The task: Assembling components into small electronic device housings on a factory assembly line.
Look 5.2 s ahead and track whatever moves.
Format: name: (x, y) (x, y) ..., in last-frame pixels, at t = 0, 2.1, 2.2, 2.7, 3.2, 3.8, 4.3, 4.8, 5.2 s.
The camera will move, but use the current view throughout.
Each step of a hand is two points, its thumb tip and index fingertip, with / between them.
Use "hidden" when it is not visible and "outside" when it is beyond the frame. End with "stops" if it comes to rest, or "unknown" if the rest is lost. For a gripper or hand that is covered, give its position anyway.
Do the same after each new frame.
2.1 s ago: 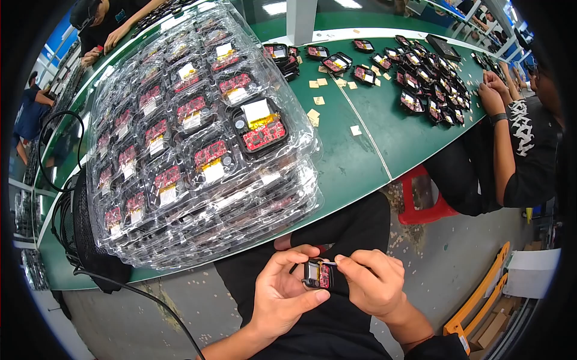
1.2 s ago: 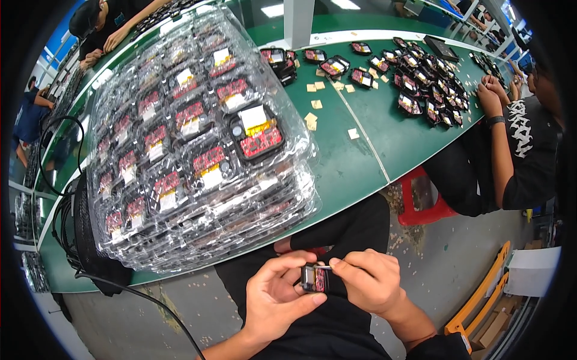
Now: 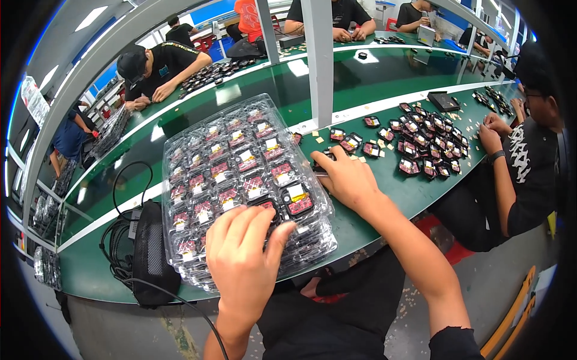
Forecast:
black watch housing with red circuit board: hidden (335, 304) (334, 305) (330, 307) (329, 297) stops
metal tweezers: (320, 172) (362, 305) (362, 305) (363, 286) (349, 294) (341, 294) stops
left hand: (281, 227)/(267, 217) (325, 305)/(335, 291) (325, 303)/(331, 289) (315, 312)/(342, 293) (329, 314)/(323, 284) stops
right hand: (323, 178)/(318, 157) (340, 320)/(331, 287) (338, 317)/(331, 287) (343, 312)/(343, 273) (345, 304)/(350, 288) (353, 297)/(350, 289) stops

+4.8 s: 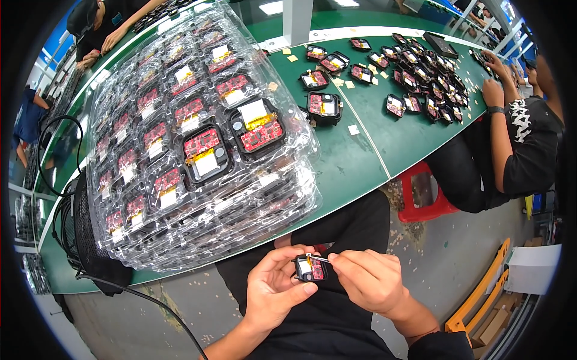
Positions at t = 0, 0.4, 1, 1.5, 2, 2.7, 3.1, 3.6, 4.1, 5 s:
black watch housing with red circuit board: (310, 268) (307, 268) (307, 267) (308, 268) (310, 268) (247, 304) (159, 188) (162, 181) stops
black watch housing with red circuit board: (323, 105) (323, 105) (323, 105) (323, 105) (323, 105) (323, 105) (323, 110) (341, 148) (301, 302) (299, 278)
metal tweezers: (324, 259) (321, 258) (323, 259) (324, 260) (324, 259) (355, 180) (312, 118) (332, 202) (350, 313) (320, 266)
left hand: (315, 288)/(301, 251) (311, 287)/(299, 251) (310, 286)/(297, 252) (311, 285)/(301, 250) (312, 286)/(303, 250) (273, 328)/(208, 307) (184, 199)/(155, 199) (192, 214)/(168, 194) (259, 283)/(314, 276) (299, 299)/(292, 252)
right hand: (341, 266)/(335, 257) (338, 267)/(332, 256) (337, 262)/(335, 256) (337, 265)/(335, 257) (334, 264)/(332, 256) (345, 188)/(349, 167) (320, 126)/(322, 109) (329, 172)/(354, 141) (313, 309)/(311, 282) (331, 268)/(331, 260)

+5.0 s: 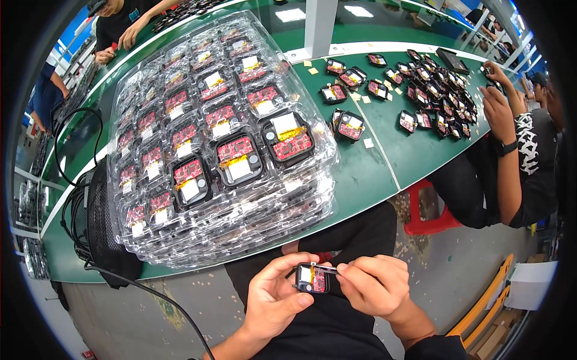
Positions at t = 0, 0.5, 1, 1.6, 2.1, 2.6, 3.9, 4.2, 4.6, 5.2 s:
black watch housing with red circuit board: (312, 279) (313, 279) (312, 281) (315, 278) (315, 279) (307, 284) (154, 201) stops
black watch housing with red circuit board: (351, 126) (351, 126) (351, 126) (351, 126) (351, 126) (351, 126) (360, 148) (333, 287) (310, 275) (314, 275)
metal tweezers: (331, 269) (331, 268) (328, 270) (329, 267) (329, 267) (320, 272) hidden (380, 289) (350, 258) (330, 261)
left hand: (310, 299)/(305, 255) (312, 297)/(304, 253) (313, 301)/(304, 255) (317, 297)/(305, 253) (317, 295)/(308, 253) (309, 298)/(298, 256) (189, 278)/(161, 255) (310, 306)/(317, 247) (300, 290)/(305, 249) (308, 292)/(303, 251)
right hand: (341, 272)/(341, 264) (344, 270)/(342, 265) (336, 276)/(338, 268) (336, 269)/(340, 264) (339, 270)/(339, 264) (331, 275)/(333, 267) (354, 168)/(370, 146) (334, 305)/(342, 264) (329, 282)/(344, 242) (337, 265)/(340, 260)

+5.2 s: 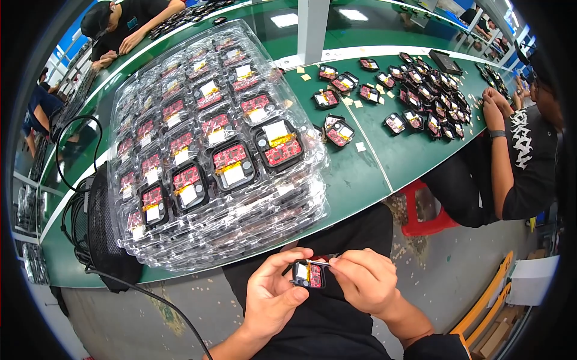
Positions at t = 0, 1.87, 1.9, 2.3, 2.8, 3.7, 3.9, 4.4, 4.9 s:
black watch housing with red circuit board: (308, 275) (301, 282) (300, 287) (125, 239) (131, 216) stops
black watch housing with red circuit board: (340, 133) (340, 133) (340, 133) (340, 133) (340, 151) (344, 155) (351, 182) (297, 298) (288, 287)
metal tweezers: (325, 263) (316, 269) (317, 272) (360, 147) (337, 145) (349, 150) (350, 184) (343, 303) (305, 274)
left hand: (303, 292)/(298, 253) (304, 302)/(289, 264) (303, 306)/(287, 267) (147, 247)/(127, 248) (152, 234)/(137, 221) (149, 269)/(103, 267) (276, 315)/(264, 297) (290, 322)/(301, 274) (287, 309)/(278, 265)
right hand: (332, 266)/(335, 261) (330, 269)/(328, 267) (329, 269)/(327, 267) (352, 149)/(358, 131) (330, 159)/(342, 143) (333, 162)/(349, 138) (336, 203)/(362, 167) (309, 321)/(317, 268) (316, 276)/(312, 270)

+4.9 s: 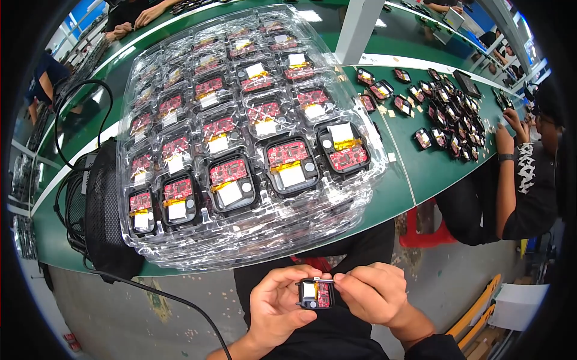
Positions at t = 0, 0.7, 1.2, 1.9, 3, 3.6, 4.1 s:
black watch housing with red circuit board: (316, 294) (320, 290) (320, 291) (234, 307) (139, 157) stops
black watch housing with red circuit board: (371, 135) (371, 135) (371, 135) (371, 135) (376, 158) (340, 305) (320, 290)
metal tweezers: (328, 280) (332, 278) (332, 280) (380, 163) (381, 187) (379, 325) (355, 270)
left hand: (313, 316)/(303, 270) (322, 314)/(308, 270) (319, 313)/(305, 268) (259, 348)/(183, 291) (143, 200)/(129, 166) (303, 287)/(341, 273) (316, 308)/(307, 262)
right hand: (337, 282)/(338, 277) (336, 280)/(339, 273) (343, 280)/(343, 275) (376, 167)/(385, 147) (368, 174)/(384, 158) (349, 309)/(341, 287) (348, 283)/(354, 256)

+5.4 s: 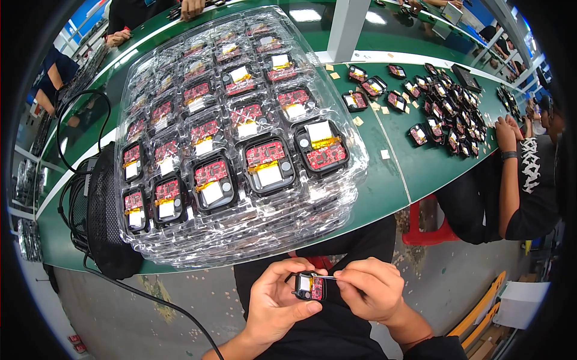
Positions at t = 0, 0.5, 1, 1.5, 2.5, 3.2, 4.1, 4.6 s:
black watch housing with red circuit board: (310, 287) (312, 286) (312, 286) (219, 301) (164, 144) stops
metal tweezers: (331, 277) (331, 276) (326, 275) (365, 154) (345, 157) (356, 159) hidden hidden
left hand: (321, 308)/(301, 266) (323, 308)/(302, 264) (322, 307)/(306, 266) (257, 315)/(188, 284) (179, 179)/(171, 151) (175, 178)/(172, 147) (180, 172)/(170, 147) (273, 330)/(267, 320)
right hand: (338, 280)/(339, 273) (339, 279)/(340, 271) (337, 278)/(336, 271) (361, 162)/(364, 142) (333, 160)/(344, 145) (342, 159)/(348, 141) (347, 135)/(366, 109) (420, 170)/(443, 145)

